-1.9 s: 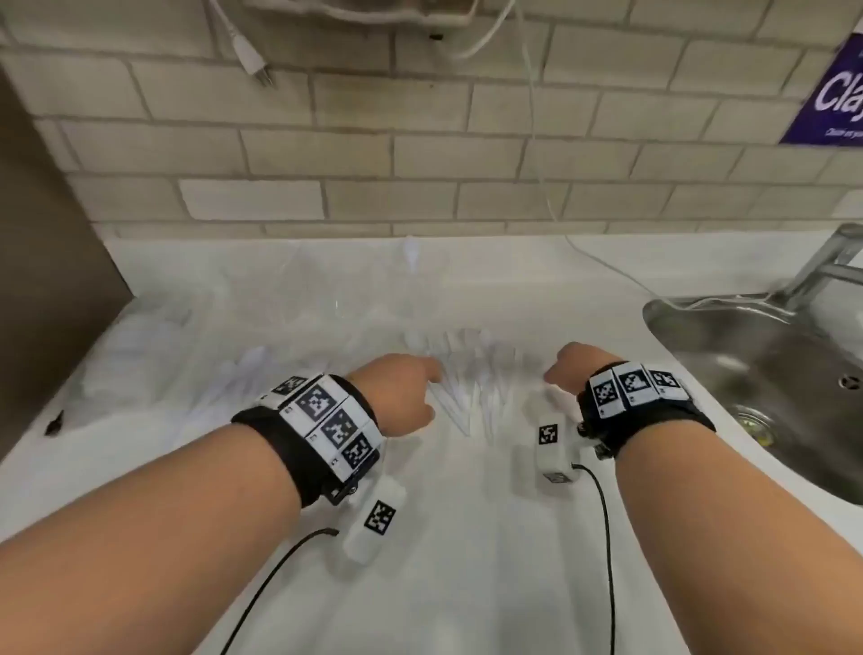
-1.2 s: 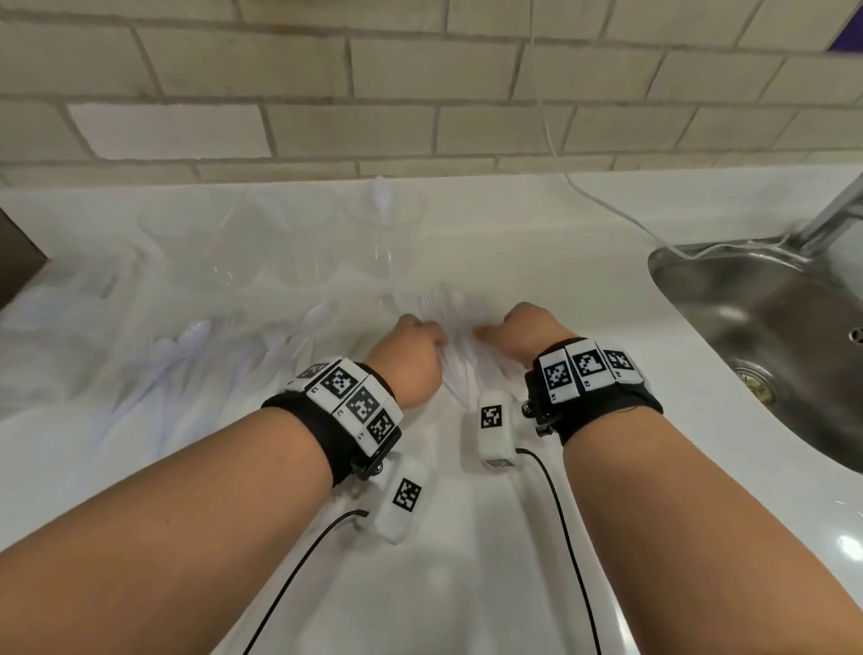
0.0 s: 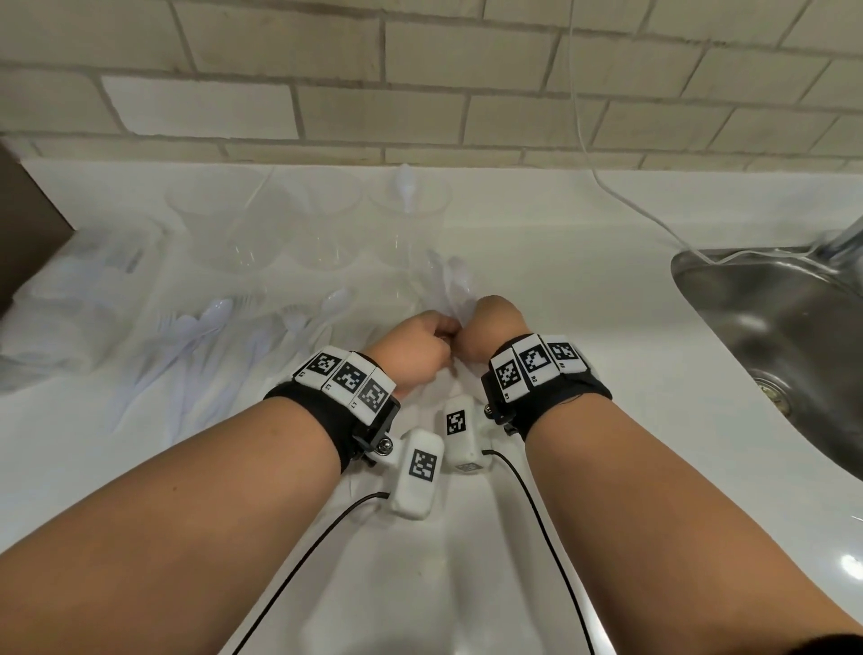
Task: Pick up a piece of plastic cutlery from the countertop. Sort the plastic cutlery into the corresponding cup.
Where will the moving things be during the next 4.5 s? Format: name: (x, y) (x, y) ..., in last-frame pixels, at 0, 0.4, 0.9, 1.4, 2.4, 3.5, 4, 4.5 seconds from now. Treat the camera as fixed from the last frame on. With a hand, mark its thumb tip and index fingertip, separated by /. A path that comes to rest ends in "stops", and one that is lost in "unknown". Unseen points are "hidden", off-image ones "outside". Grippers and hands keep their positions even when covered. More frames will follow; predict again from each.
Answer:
bunch of white plastic cutlery: (453, 300) (462, 254) (348, 206) (332, 210) (255, 283) (183, 322) (170, 328) (169, 336)
white plastic knives: hidden hidden hidden hidden hidden (234, 268) (236, 230) (215, 251)
left hand: (443, 361)/(465, 336) (419, 313)/(429, 313) (333, 318)/(368, 334) (315, 312)/(348, 314) (306, 271)/(302, 264) (214, 281)/(235, 313) (212, 297)/(230, 307) (208, 300)/(225, 315)
right hand: (464, 331)/(473, 330) (450, 280)/(448, 266) (315, 234)/(329, 207) (279, 252)/(310, 209) (242, 345)/(238, 305) (240, 185)/(231, 195) (210, 233)/(196, 219) (181, 213)/(193, 234)

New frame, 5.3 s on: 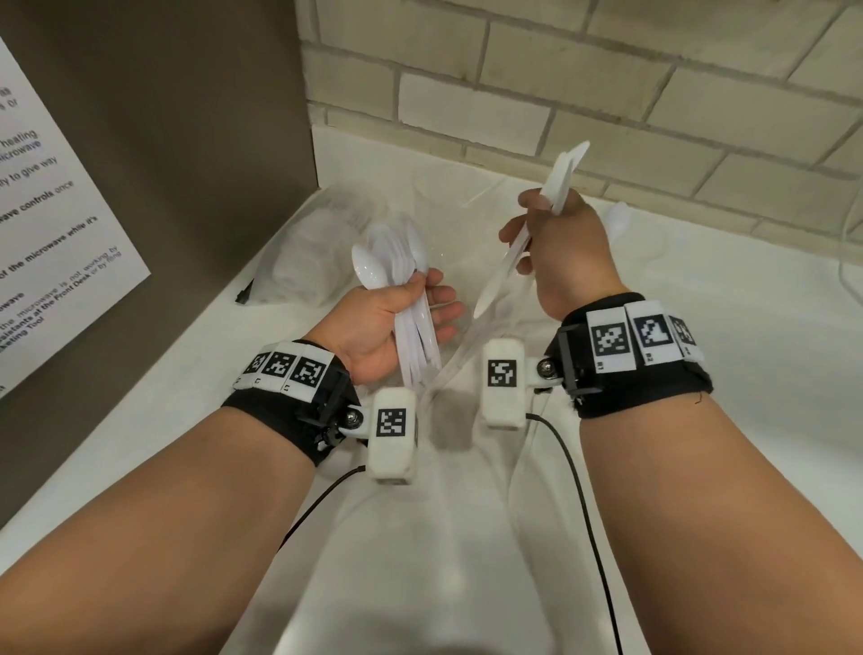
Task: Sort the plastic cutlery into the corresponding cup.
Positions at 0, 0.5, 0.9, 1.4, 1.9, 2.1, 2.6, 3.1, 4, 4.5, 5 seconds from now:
bunch of white plastic cutlery: (405, 297) (368, 286) (373, 280) (402, 292) (445, 316) (441, 317) (439, 315) (434, 305) (427, 302) (422, 292) (442, 305)
white plastic knives: (533, 227) (506, 101) (461, 171) (449, 198) stops
white plastic forks: hidden hidden hidden (435, 252) (485, 271) (533, 214) (494, 220) (508, 211) (592, 164) (546, 201) (522, 218)
left hand: (425, 278)/(442, 282) (392, 258)/(404, 267) (395, 254)/(407, 264) (429, 278)/(447, 280) (472, 310)/(486, 315) (474, 312)/(491, 311) (468, 306)/(488, 302) (468, 289)/(462, 303) (449, 270)/(460, 292) (443, 261)/(453, 281) (480, 272)/(472, 295)
right hand: (541, 196)/(524, 197) (501, 99)/(489, 81) (457, 142)/(491, 134) (431, 212)/(430, 219) (496, 223)/(483, 228) (573, 155)/(555, 156) (478, 208)/(478, 228) (477, 215)/(494, 197) (594, 144)/(602, 111) (534, 171)/(546, 161) (514, 157)/(519, 156)

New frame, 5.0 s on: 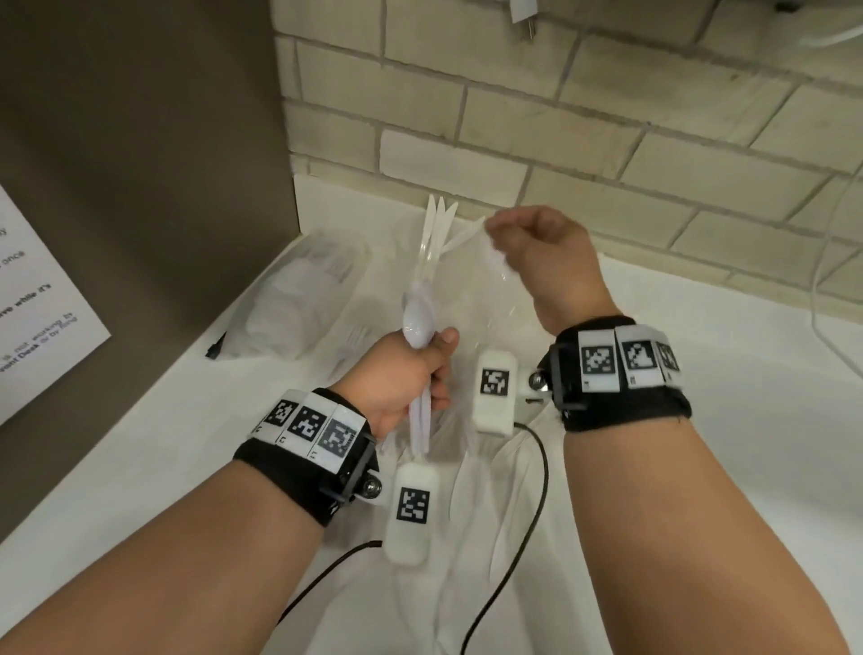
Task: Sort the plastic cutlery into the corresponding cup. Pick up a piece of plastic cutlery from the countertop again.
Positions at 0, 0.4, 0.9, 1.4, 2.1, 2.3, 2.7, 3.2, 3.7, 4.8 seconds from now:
bunch of white plastic cutlery: (419, 365) (446, 376) (456, 378) (455, 366) (479, 352) (491, 357) (652, 275) (601, 287) (590, 299) (590, 299)
bunch of white plastic cutlery: (465, 452) (465, 452) (465, 452) (465, 452) (465, 452) (465, 452) (465, 452) (465, 452) (500, 431) (513, 435)
left hand: (458, 331)/(450, 355) (487, 380)/(487, 356) (472, 364)/(484, 366) (458, 358)/(472, 366) (470, 377)/(463, 380) (471, 389)/(467, 389) (459, 399)/(453, 364) (483, 459)/(477, 405) (512, 491)/(491, 395) (519, 413)/(477, 432)
right hand: (491, 220)/(495, 217) (453, 354)/(461, 314) (479, 346)/(466, 324) (489, 341)/(469, 323) (468, 314)/(483, 314) (490, 339)/(483, 334) (709, 251)/(694, 238) (627, 246)/(632, 223) (596, 384)/(617, 393) (580, 454)/(591, 447)

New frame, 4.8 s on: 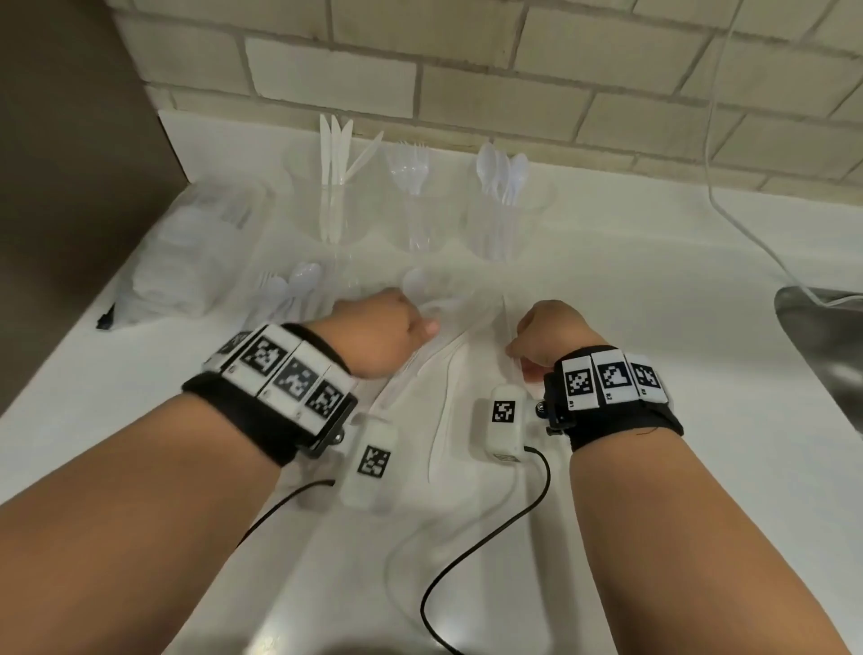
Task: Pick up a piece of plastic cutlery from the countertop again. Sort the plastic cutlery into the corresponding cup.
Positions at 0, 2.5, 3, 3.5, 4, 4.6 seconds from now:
bunch of white plastic cutlery: (434, 344) (382, 305) (360, 299) (368, 301) (381, 176) (376, 164)
left hand: (438, 322)/(403, 350) (382, 335)/(397, 327) (358, 327)/(374, 324) (336, 325)/(364, 307) (338, 299)/(385, 332) (350, 297)/(374, 302)
right hand: (509, 354)/(520, 347) (382, 333)/(394, 330) (361, 354)/(373, 339) (364, 322)/(370, 295) (352, 215)/(350, 159) (324, 202)/(345, 168)

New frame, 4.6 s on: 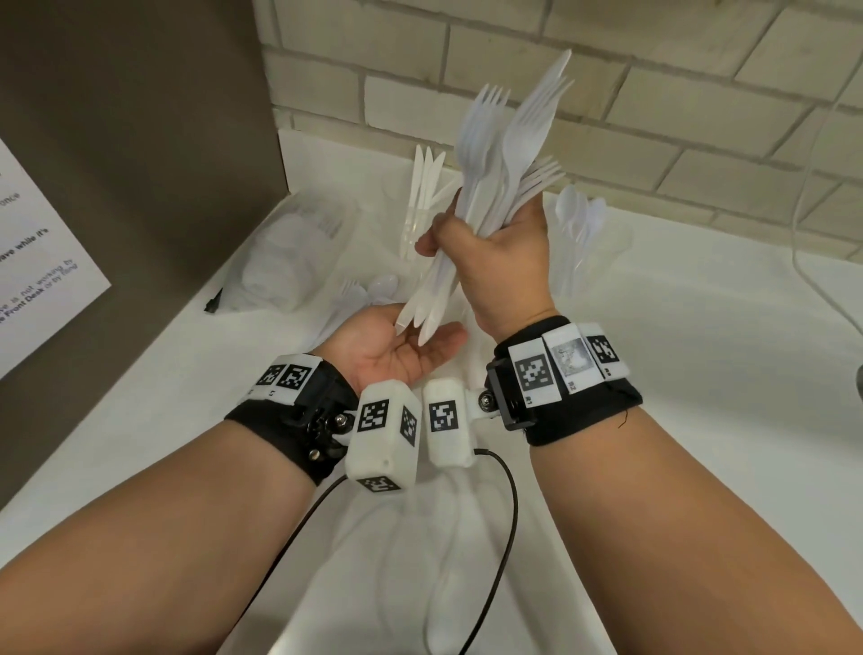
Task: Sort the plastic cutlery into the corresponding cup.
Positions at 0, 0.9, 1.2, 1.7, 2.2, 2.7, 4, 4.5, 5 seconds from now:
bunch of white plastic cutlery: (488, 200) (485, 193) (458, 234) (426, 267) (397, 265) (389, 302) (400, 311) (396, 318) (399, 319)
white plastic knives: hidden hidden hidden hidden hidden hidden (468, 233) (596, 159) (518, 231)
left hand: (431, 313)/(453, 321) (430, 295)/(464, 301) (425, 284)/(454, 279) (468, 268)/(458, 251) (445, 250)/(453, 265) (430, 298)/(435, 306) (436, 315)/(439, 330) (430, 326)/(449, 305) (440, 325)/(453, 307)
right hand: (437, 228)/(458, 200) (432, 225)/(498, 162) (412, 254)/(434, 228) (400, 276)/(396, 282) (383, 319)/(389, 267) (407, 223)/(419, 250) (456, 234)/(440, 250) (578, 178)/(560, 162) (489, 228)/(483, 234)

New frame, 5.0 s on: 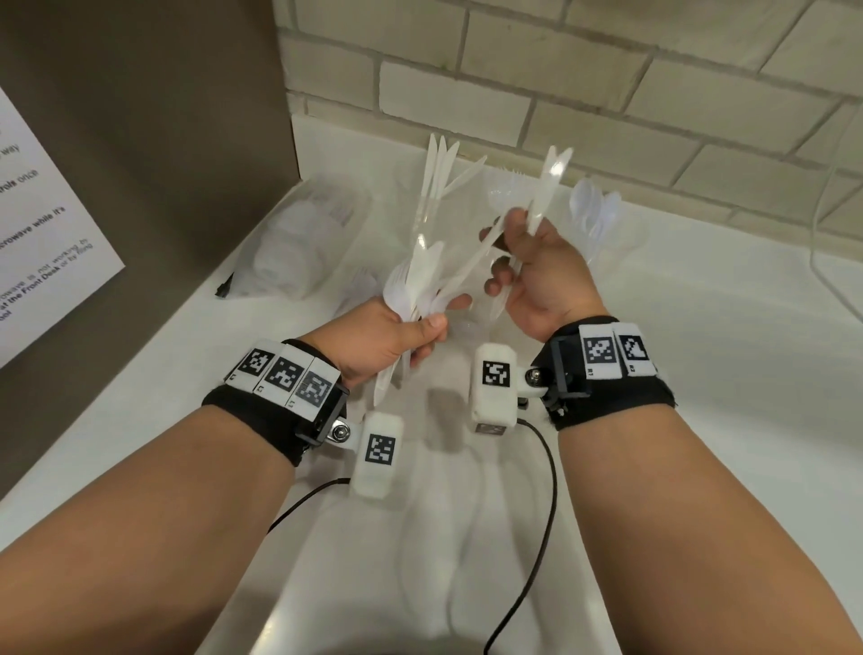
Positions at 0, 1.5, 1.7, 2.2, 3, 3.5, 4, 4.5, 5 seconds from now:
bunch of white plastic cutlery: (410, 308) (423, 293) (424, 293) (411, 303) (348, 268) (354, 275) (383, 275) (431, 302) (442, 313)
white plastic knives: (533, 223) (504, 216) (491, 217) (537, 185) (463, 128) (438, 177) stops
left hand: (451, 316)/(464, 298) (455, 306)/(456, 294) (458, 309)/(459, 301) (444, 315)/(460, 304) (366, 252)/(396, 263) (375, 258)/(402, 269) (404, 249)/(434, 282) (449, 298)/(476, 341) (473, 333)/(458, 386)
right hand: (503, 218)/(497, 225) (458, 228)/(476, 247) (446, 238)/(447, 246) (512, 182)/(499, 180) (425, 123)/(433, 111) (440, 115)/(448, 98) (401, 241)/(410, 251) (447, 248)/(438, 235) (433, 305)/(430, 269)

